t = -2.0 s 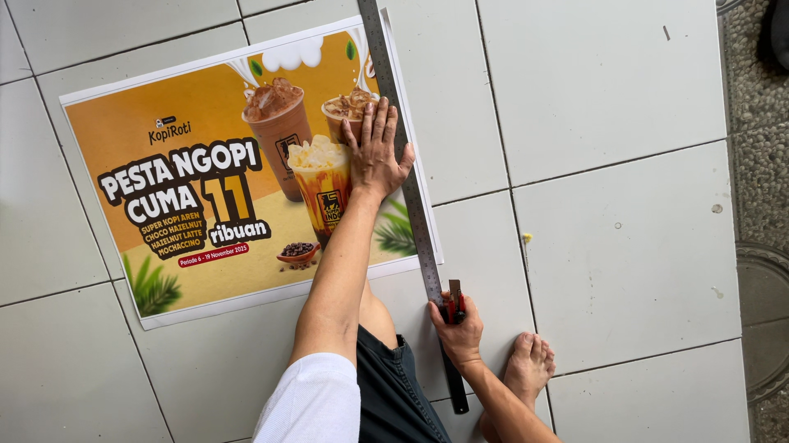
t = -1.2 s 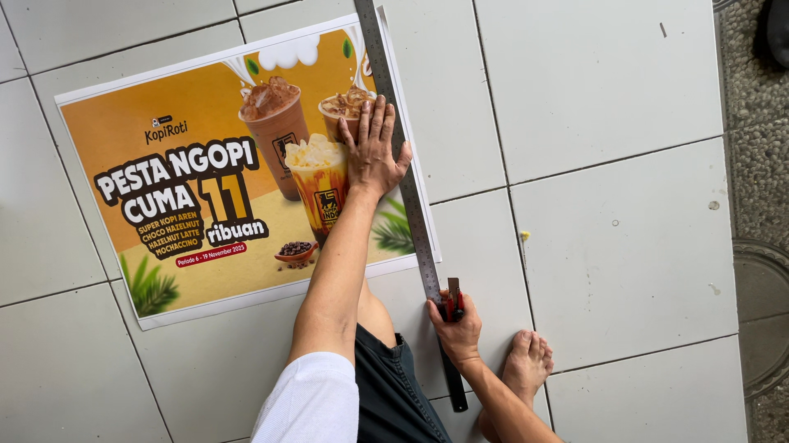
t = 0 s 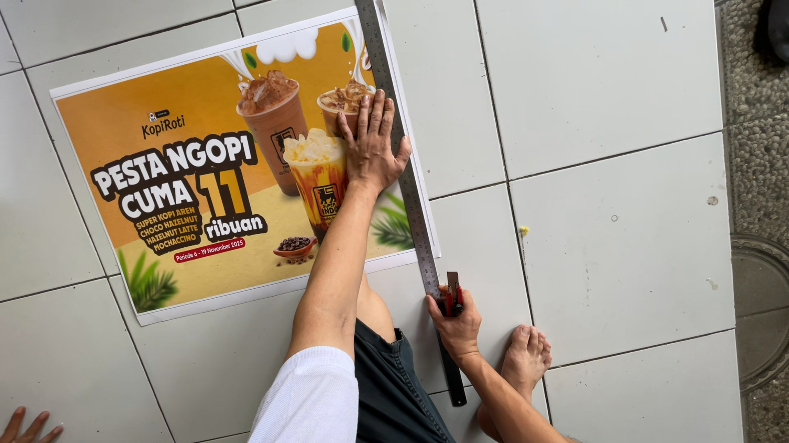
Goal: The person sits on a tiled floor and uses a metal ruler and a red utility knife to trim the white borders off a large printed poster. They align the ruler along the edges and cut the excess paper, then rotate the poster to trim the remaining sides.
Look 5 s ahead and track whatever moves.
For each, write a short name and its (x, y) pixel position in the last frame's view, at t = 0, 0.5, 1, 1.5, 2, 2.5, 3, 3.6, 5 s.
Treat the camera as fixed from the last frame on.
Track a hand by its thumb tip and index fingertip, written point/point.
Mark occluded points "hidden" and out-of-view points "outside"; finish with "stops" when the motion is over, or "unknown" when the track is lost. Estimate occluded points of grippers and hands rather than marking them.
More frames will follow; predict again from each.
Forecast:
long metal ruler: (404, 170) (407, 169) (408, 177) (411, 197) (417, 207) (421, 205) (420, 203) (415, 193) (408, 168)
red utility knife: (454, 294) (454, 291) (459, 271) (432, 107) (399, 70) (402, 80) (411, 123) (426, 196) (418, 170)
left hand: (405, 141)/(391, 100) (408, 138)/(394, 101) (400, 155)/(382, 75) (404, 178)/(384, 92) (413, 194)/(391, 109) (420, 192)/(396, 111) (399, 179)/(394, 102) (410, 173)/(390, 92) (396, 220)/(408, 164)
right hand: (427, 297)/(444, 292) (428, 294)/(443, 290) (435, 280)/(448, 280) (427, 129)/(441, 99) (393, 98)/(402, 52) (398, 103)/(402, 59) (406, 155)/(410, 103) (428, 219)/(427, 182) (415, 197)/(417, 150)

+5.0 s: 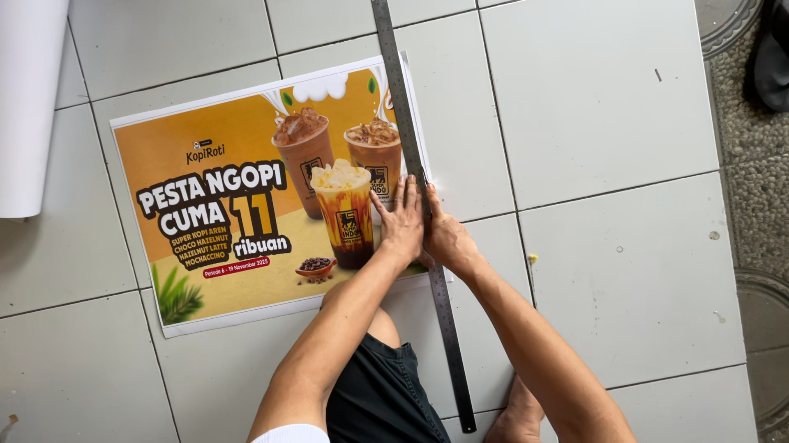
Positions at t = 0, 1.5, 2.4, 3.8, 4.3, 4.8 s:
long metal ruler: (420, 198) (419, 178) (420, 185) (413, 182) stops
red utility knife: (430, 201) (462, 317) (502, 220) (523, 195) (752, 369) (714, 321)
thin white paper strip: hidden (429, 151) (476, 148) (475, 151) (702, 290) outside
left hand: (407, 249)/(420, 194) (432, 251)/(417, 166) (436, 256)/(420, 176) (458, 209)/(453, 196) (318, 200)/(306, 192) (335, 238)/(270, 214)
right hand: (427, 226)/(429, 182) (458, 335)/(463, 305) (477, 238)/(503, 223) (505, 224)/(514, 201) (637, 350)/(640, 339) (687, 311)/(703, 312)

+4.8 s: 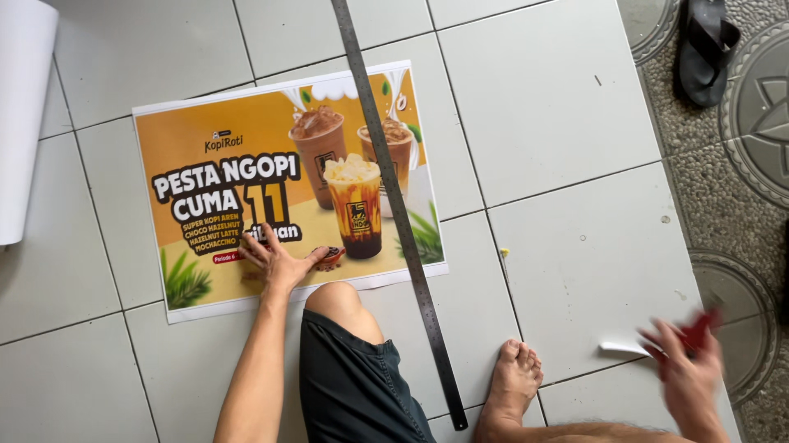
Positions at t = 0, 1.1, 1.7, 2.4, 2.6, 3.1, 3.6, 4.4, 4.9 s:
orange printed coffee poster: (290, 191) (325, 180) (324, 179) (290, 173) (370, 131) (354, 171) (365, 190) (365, 190) (351, 195)
long metal ruler: (396, 202) (386, 193) (389, 182) (370, 174) (444, 179) (457, 217) (455, 225) (442, 228) (448, 226)
red utility knife: (690, 338) (441, 281) (483, 268) (487, 243) (494, 299) (478, 347) (473, 361) (470, 356) (481, 358)
left hand: (328, 249)/(263, 222) (407, 231)/(407, 222) (365, 248)/(288, 208) (397, 248)/(325, 216) (370, 262)/(345, 186) (286, 289)/(319, 215) (384, 229)/(367, 196) (434, 257)/(415, 200) (452, 225)/(435, 185)
right hand: (666, 328)/(680, 330) (431, 295)/(447, 284) (483, 284)/(484, 267) (481, 263)/(490, 251) (477, 310)/(493, 303) (463, 355)/(474, 321) (463, 372)/(466, 330) (462, 372)/(465, 331) (471, 375)/(471, 333)

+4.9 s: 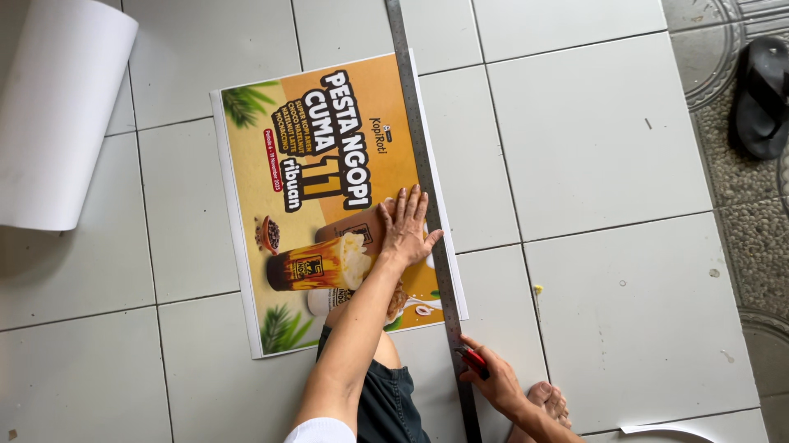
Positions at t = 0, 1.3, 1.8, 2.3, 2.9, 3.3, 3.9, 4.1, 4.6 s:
orange printed coffee poster: (337, 203) (320, 197) stops
red utility knife: (475, 362) (467, 360) (467, 360) (467, 358) (466, 359) (510, 328) (480, 320) (470, 350) (469, 361)
left hand: (441, 231)/(424, 192) (427, 225)/(414, 187) (428, 227)/(414, 188) (426, 225)/(414, 187) (428, 227)/(413, 188) (432, 237)/(415, 189) (429, 273)/(417, 199) stops
right hand: (466, 379)/(464, 336) (454, 371)/(458, 340) (455, 371)/(458, 337) (454, 370)/(458, 336) (454, 371)/(457, 340) (485, 347)/(498, 338) (454, 346)/(478, 337) (438, 361)/(461, 359) (441, 364)/(458, 359)

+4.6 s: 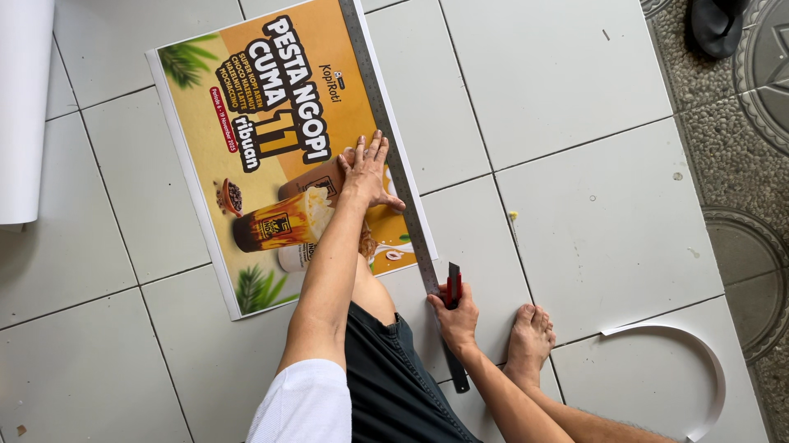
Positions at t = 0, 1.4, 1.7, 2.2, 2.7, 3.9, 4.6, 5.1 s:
long metal ruler: (394, 166) (396, 165) (397, 166) (397, 165) (396, 165) (396, 162) (393, 160) (391, 143)
red utility knife: (454, 288) (456, 285) (456, 285) (456, 285) (456, 283) (456, 282) (465, 279) (514, 220)
right hand: (428, 295)/(443, 288) (430, 294)/(445, 287) (431, 296)/(446, 287) (432, 295)/(446, 287) (431, 294)/(446, 286) (429, 290)/(444, 283) (439, 292)/(452, 280) (486, 217)/(502, 222)

